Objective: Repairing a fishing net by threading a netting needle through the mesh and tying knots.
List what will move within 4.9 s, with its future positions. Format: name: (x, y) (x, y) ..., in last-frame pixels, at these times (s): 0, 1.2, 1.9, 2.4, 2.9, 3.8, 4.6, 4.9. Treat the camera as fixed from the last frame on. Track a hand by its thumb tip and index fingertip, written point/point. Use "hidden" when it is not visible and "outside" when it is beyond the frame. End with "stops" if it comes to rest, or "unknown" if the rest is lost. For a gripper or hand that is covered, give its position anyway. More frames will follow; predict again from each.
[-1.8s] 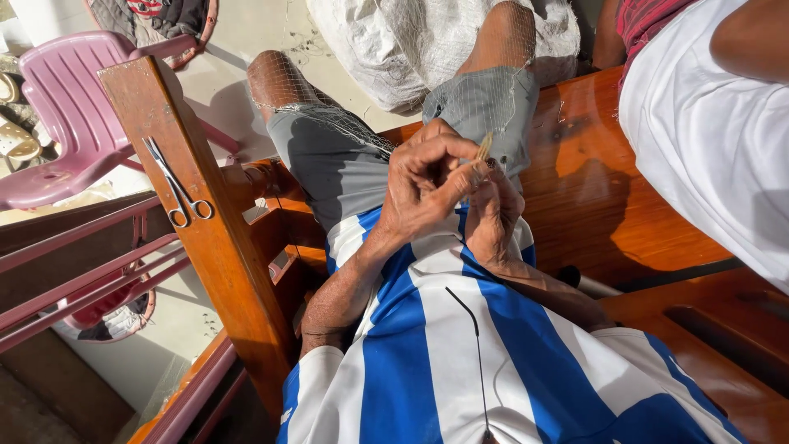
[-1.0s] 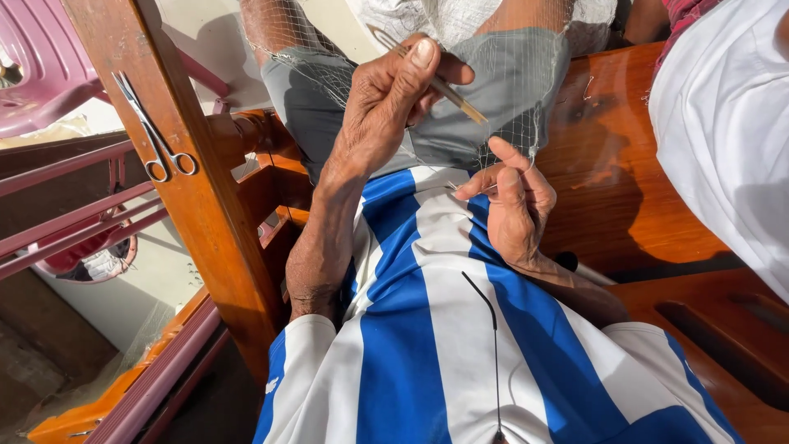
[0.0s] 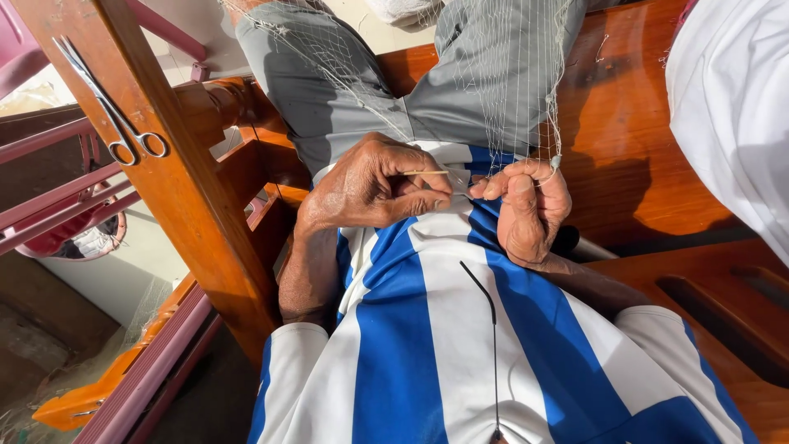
wooden netting needle: (417, 174) (402, 144) (427, 134) (428, 137) (422, 152) (415, 153) (390, 146) (380, 143)
white fishing net: (499, 80) (504, 86) (487, 80) (495, 84) (496, 78) (498, 71) (514, 67) (497, 62)
left hand: (452, 206)/(453, 197) (462, 146)/(462, 142) (474, 150)/(475, 150) (487, 168)/(479, 162) (484, 182)/(481, 180) (477, 175)/(468, 186) (477, 244)/(486, 249) (427, 145)/(451, 179)
right hand: (525, 183)/(510, 173) (518, 188)/(503, 179) (505, 160)/(493, 163) (535, 163)/(517, 163) (546, 158)/(531, 172) (560, 132)/(541, 148) (574, 148)/(539, 170) (554, 144)/(530, 159)

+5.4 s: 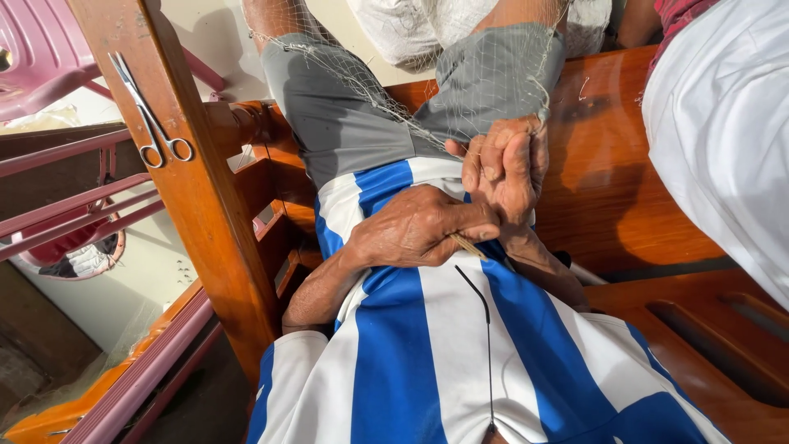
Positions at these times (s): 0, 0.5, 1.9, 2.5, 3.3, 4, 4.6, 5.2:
wooden netting needle: (464, 243) (462, 225) (417, 239) (419, 240) (420, 223) (461, 230) stops
white fishing net: (487, 86) (489, 87) (473, 89) (478, 75) (484, 88) (479, 105) stops
left hand: (490, 231)/(470, 233) (480, 207)/(467, 211) (451, 232)/(452, 235) (455, 219)/(466, 214) (462, 196)/(475, 196) (461, 216)/(470, 205) (456, 219)/(483, 202) (453, 221)/(476, 204)
right hand: (525, 139)/(503, 147) (498, 134)/(502, 146) (473, 156)/(470, 174) (484, 129)/(480, 153) (482, 160)/(484, 158) (472, 183)/(467, 185) (471, 173)/(465, 177) (469, 169)/(464, 177)

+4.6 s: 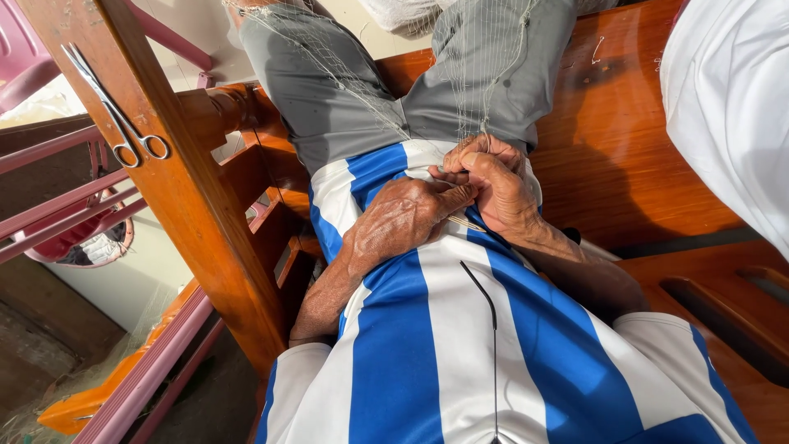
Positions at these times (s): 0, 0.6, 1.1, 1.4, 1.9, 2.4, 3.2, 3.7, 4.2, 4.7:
wooden netting needle: (461, 222) (461, 221) (394, 193) (339, 170) (363, 192) (380, 170) (414, 124) (432, 125) (449, 117) (445, 116)
white fishing net: (475, 76) (475, 77) (482, 73) (473, 75) (462, 76) (491, 61) (531, 55) (530, 63) (530, 60) (527, 67)
left hand: (451, 207)/(479, 188) (448, 209)/(472, 190) (419, 178)/(437, 174) (386, 163)/(408, 172) (406, 162)/(408, 168) (400, 112)/(416, 129) (484, 140)/(488, 141) (495, 136)/(504, 134) (519, 158)/(521, 151) (520, 169)/(521, 150)
right hand: (464, 159)/(459, 163) (462, 154)/(458, 162) (488, 139)/(476, 144) (480, 152)/(471, 148) (446, 154)/(443, 160) (525, 123)/(485, 107) (590, 145)/(577, 103) (608, 151)/(597, 106) (625, 146)/(600, 100) (605, 145)/(598, 106)

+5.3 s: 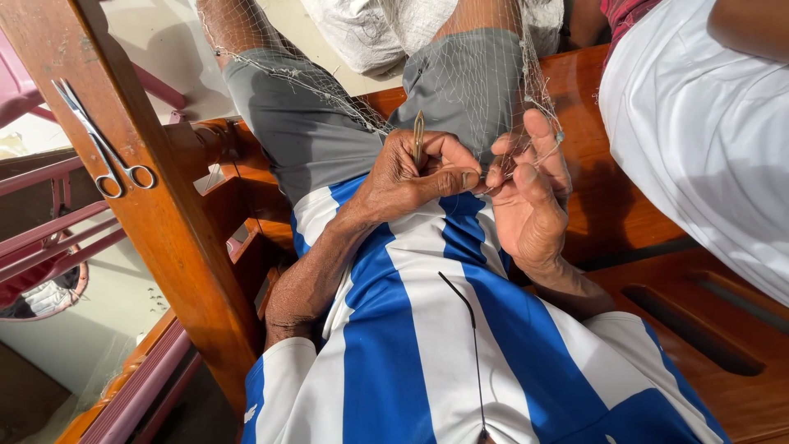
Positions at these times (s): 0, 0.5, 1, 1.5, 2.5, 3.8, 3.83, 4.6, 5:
wooden netting needle: (418, 141) (402, 144) (252, 125) (101, 105) (108, 126) hidden hidden hidden hidden
steel scissors: (106, 147) (106, 147) (106, 147) (106, 147) (22, 226) (543, 155) (542, 154) (519, 148) (510, 151)
white fishing net: (487, 99) (474, 95) (448, 101) (445, 96) (473, 99) (483, 79) (480, 77) (467, 75) (464, 84)
left hand: (485, 182)/(483, 170) (460, 171)/(454, 169) (141, 167)/(106, 131) (28, 46)/outside (47, 253)/(26, 225) (433, 127)/(430, 122) (436, 131)/(433, 127) (102, 152)/(109, 128) (131, 136)/(154, 176)
right hand: (524, 167)/(532, 113) (496, 170)/(512, 120) (474, 151)/(479, 114) (454, 159)/(451, 130) (518, 157)/(501, 155) (589, 115)/(560, 115) (594, 115)/(566, 114) (551, 105)/(532, 111) (540, 113)/(521, 118)

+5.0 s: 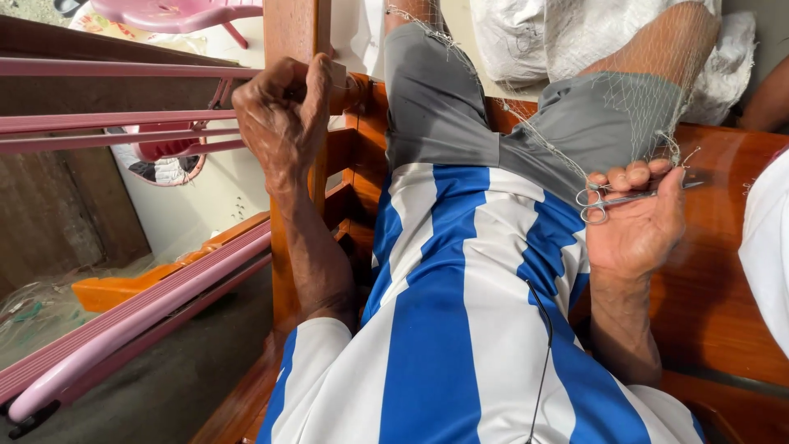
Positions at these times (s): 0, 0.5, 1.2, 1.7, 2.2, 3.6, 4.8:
steel scissors: (629, 199) (612, 194) (613, 193) (614, 192) (608, 192) (598, 197) (600, 198)
left hand: (322, 58)/(317, 97) (293, 36)/(287, 46) (299, 11)/(294, 39) (531, 185)/(566, 173) (576, 188)/(579, 192) (397, 116)/(410, 104) (541, 200)/(556, 195)
right hand: (681, 172)/(657, 170) (676, 179)/(647, 166) (666, 181)/(636, 159) (661, 179)/(627, 155) (642, 181)/(613, 156) (645, 178)/(620, 153) (662, 190)/(638, 141)

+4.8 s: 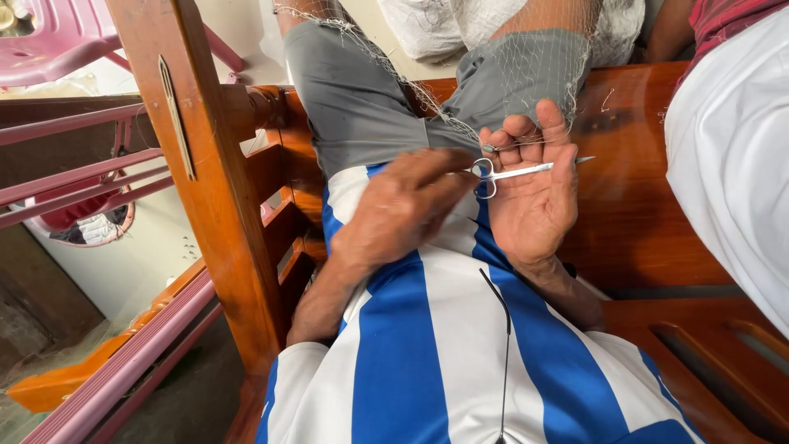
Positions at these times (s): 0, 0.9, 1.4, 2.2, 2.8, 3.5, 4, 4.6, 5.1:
steel scissors: (520, 171) (481, 206) (445, 174) (463, 184) (470, 190) (473, 186) (472, 186) (475, 187) (486, 190)
white fishing net: (518, 80) (513, 97) (505, 99) (503, 108) (507, 107) (505, 99) stops
left hand: (464, 188)/(477, 179) (458, 233)/(483, 199) (428, 206)/(446, 168) (444, 207)/(464, 174) (447, 214)/(467, 186) (451, 212)/(469, 179) (445, 219)/(465, 181) (435, 224)/(467, 180) (445, 222)/(475, 187)
right hand: (573, 152)/(542, 107) (553, 169)/(544, 129) (515, 165)/(509, 148) (506, 176)/(498, 164) (501, 185)/(499, 173) (498, 180)/(497, 169) (502, 180)/(505, 169) (504, 176)/(508, 166) (521, 177)/(519, 161)

